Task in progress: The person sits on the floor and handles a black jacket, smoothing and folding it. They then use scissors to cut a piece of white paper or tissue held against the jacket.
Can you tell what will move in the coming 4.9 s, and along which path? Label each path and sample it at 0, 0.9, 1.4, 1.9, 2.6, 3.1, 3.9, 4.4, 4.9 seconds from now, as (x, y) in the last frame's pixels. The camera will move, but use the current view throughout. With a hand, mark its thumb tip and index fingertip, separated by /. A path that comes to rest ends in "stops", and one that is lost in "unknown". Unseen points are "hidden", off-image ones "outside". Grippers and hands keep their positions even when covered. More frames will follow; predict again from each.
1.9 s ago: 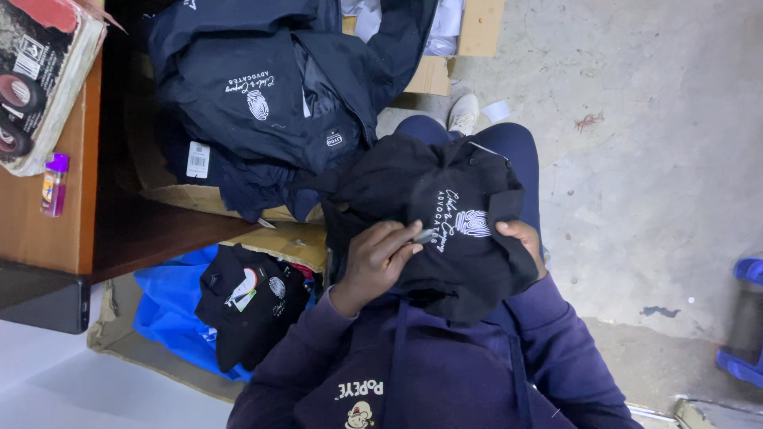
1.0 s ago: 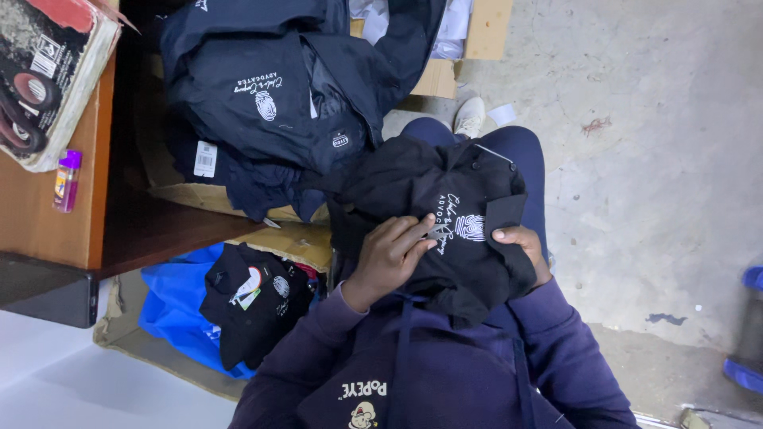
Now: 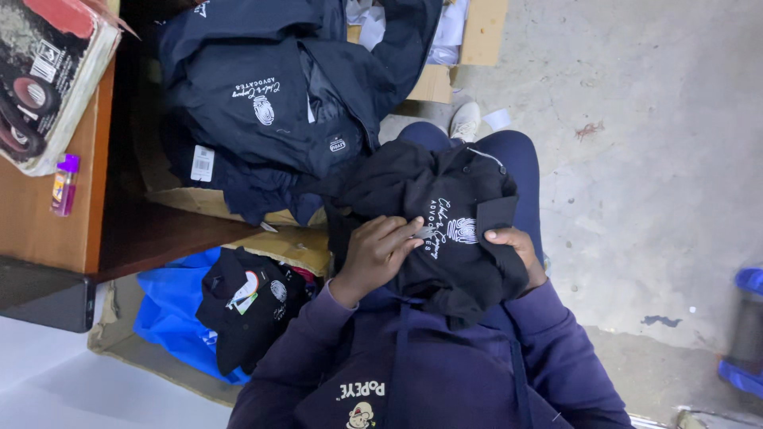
pink thread snips: (421, 234) (423, 232) (429, 231) (426, 227) hidden hidden (424, 221) stops
left hand: (424, 247)/(425, 232) (428, 246)/(427, 227) (429, 243)/(432, 232) (427, 242)/(428, 227) (433, 291)/(444, 290) (422, 226)/(418, 192) (427, 231)/(434, 213) (429, 229)/(437, 214) (425, 228)/(429, 216)
right hand: (492, 246)/(477, 239) (486, 248)/(476, 234) (486, 249)/(475, 235) (483, 248)/(474, 236) (479, 252)/(475, 233) (476, 263)/(471, 238) (484, 265)/(473, 248) stops

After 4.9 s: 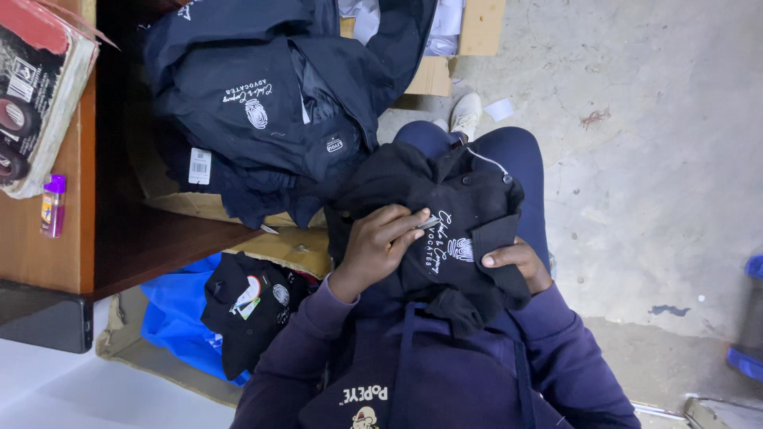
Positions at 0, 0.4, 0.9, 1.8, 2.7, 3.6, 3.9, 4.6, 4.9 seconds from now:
left hand: (425, 236)/(429, 223) (426, 238)/(430, 222) (423, 237)/(428, 225) (419, 236)/(429, 224) (423, 241)/(428, 224) (427, 236)/(431, 224) (426, 238)/(434, 223) (412, 246)/(402, 217) (418, 231)/(426, 229)
right hand: (489, 268)/(476, 252) (489, 268)/(477, 252) (488, 268)/(476, 252) (489, 267)/(476, 249) (489, 268)/(474, 250) (491, 269)/(475, 250) (489, 271)/(472, 251) (501, 253)/(482, 236) (501, 254)/(479, 231)

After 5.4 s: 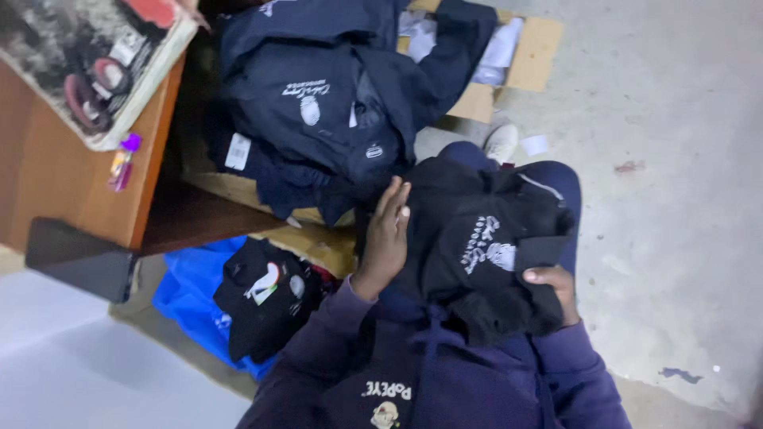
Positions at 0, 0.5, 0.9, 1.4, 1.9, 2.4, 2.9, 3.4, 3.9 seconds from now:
black embroidered polo shirt: (471, 241) (450, 235) (452, 246) (431, 232) (446, 231) (452, 240) (449, 238) (447, 230) (456, 230)
pink thread snips: hidden hidden (449, 179) (455, 228) (356, 165) (483, 173) (356, 197) (451, 313) (385, 182)
left hand: (408, 215)/(408, 186) (368, 215)/(366, 213) (445, 189)/(445, 183) (443, 240)/(438, 228) (371, 166)/(369, 166) (480, 178)/(473, 156) (354, 206)/(355, 207) (451, 316)/(471, 304) (402, 187)/(392, 171)
right hand: (532, 283)/(512, 255) (492, 263)/(493, 245) (467, 262)/(457, 261) (466, 261)/(453, 259) (474, 260)/(476, 266) (471, 256)/(474, 253) (494, 267)/(484, 254) (498, 247)/(487, 248) (497, 254)/(486, 255)

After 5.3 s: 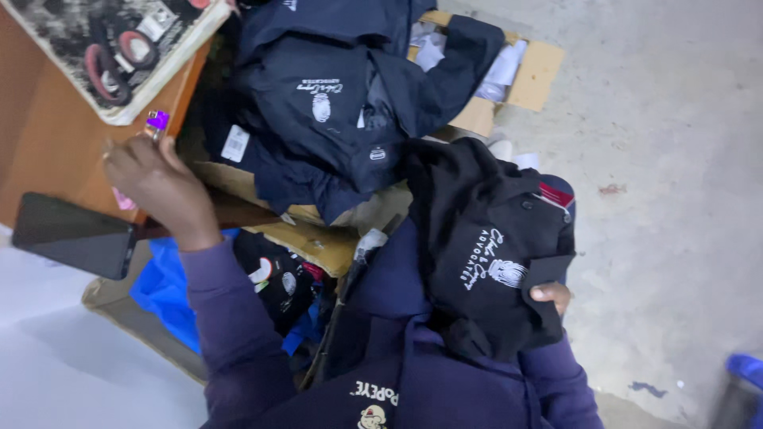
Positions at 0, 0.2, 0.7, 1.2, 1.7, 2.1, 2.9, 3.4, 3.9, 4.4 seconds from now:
pink thread snips: (123, 194) (119, 175) stops
purple lighter: (153, 129) (235, 134) (479, 248) (473, 244) (476, 245) hidden hidden hidden hidden (480, 243)
left hand: (165, 140)/(148, 144) (244, 175)/(251, 176) (472, 257)/(481, 260) (477, 233)/(467, 269) (475, 232)/(464, 266) (480, 228)/(465, 265) (483, 241)/(463, 271) (480, 262)/(458, 286) (502, 248)/(477, 273) (488, 269)/(486, 247)
right hand: (536, 286)/(528, 238) (531, 304)/(493, 301) (528, 318)/(511, 285) (527, 314)/(510, 280) (511, 308)/(497, 278) (525, 308)/(507, 273) (525, 306)/(510, 254) (532, 313)/(512, 261) (524, 301)/(506, 255) (531, 264)/(512, 254)

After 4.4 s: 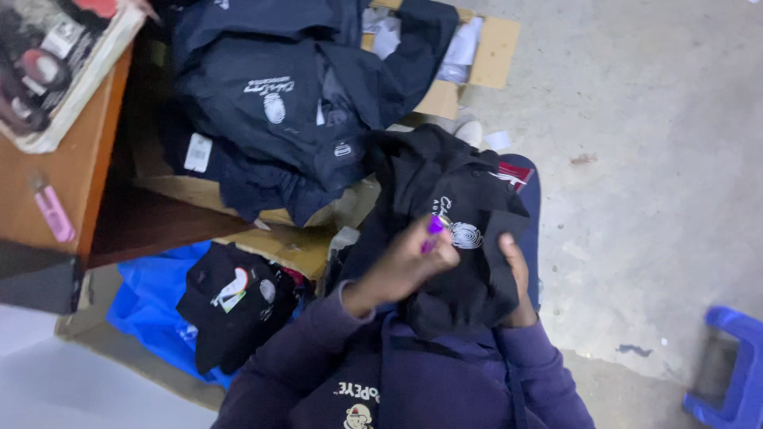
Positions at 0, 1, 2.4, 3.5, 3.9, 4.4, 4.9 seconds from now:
black embroidered polo shirt: (455, 224) (432, 217) (424, 176) (396, 179) (400, 179) (403, 201) (394, 196)
purple lighter: (432, 234) (357, 189) (476, 264) (382, 259) (375, 232) (18, 170) (42, 194)
white backing paper: hidden (482, 199) (510, 194) (464, 227) (444, 237) (464, 215) (456, 212)
left hand: (451, 257)/(450, 234) (394, 211)/(381, 206) (473, 264)/(472, 247) (405, 266)/(405, 259) (389, 248)/(383, 231) (56, 185)/(7, 179) (23, 96)/(20, 110)
right hand: (498, 245)/(481, 236) (480, 209)/(481, 203) (577, 223)/(574, 229) (479, 294)/(521, 262) (458, 287)/(467, 294) (461, 259)/(466, 272) (441, 260)/(449, 269)

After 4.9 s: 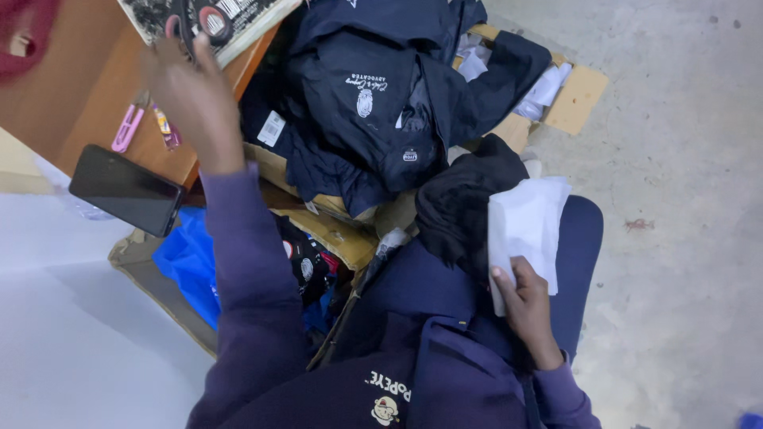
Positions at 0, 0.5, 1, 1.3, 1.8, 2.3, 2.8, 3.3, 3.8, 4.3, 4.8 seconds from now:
black embroidered polo shirt: (465, 205) (480, 210) (479, 203) (496, 205) (496, 206) (499, 206) (491, 204) (490, 200) (487, 198) (491, 197) (489, 204)
large scissors with black and red handles: (191, 26) (225, 39) (491, 279) (488, 293) (484, 303) (495, 288) (499, 281) (505, 273) (509, 258) (496, 265) (456, 271)
white backing paper: (525, 234) (556, 234) (563, 191) (584, 207) (585, 209) (581, 213) (572, 217) (569, 219) (557, 218) (553, 235) (554, 248)
left hand: (191, 45)/(184, 57) (227, 27)/(215, 55) (477, 329)/(478, 313) (461, 347)/(461, 331) (468, 350)/(457, 338) (480, 333)/(465, 323) (486, 323)/(472, 309) (491, 316)/(476, 306) (499, 303)/(486, 289) (475, 300)/(462, 286) (418, 281)/(417, 272)
right hand: (499, 276)/(504, 287) (538, 258)/(524, 251) (566, 206)/(560, 208) (596, 218)/(579, 221) (600, 216)/(583, 226) (589, 235)/(570, 237) (574, 248)/(558, 251) (565, 259)/(548, 261) (549, 264)/(537, 268) (572, 247)/(565, 251) (539, 254)/(543, 258)

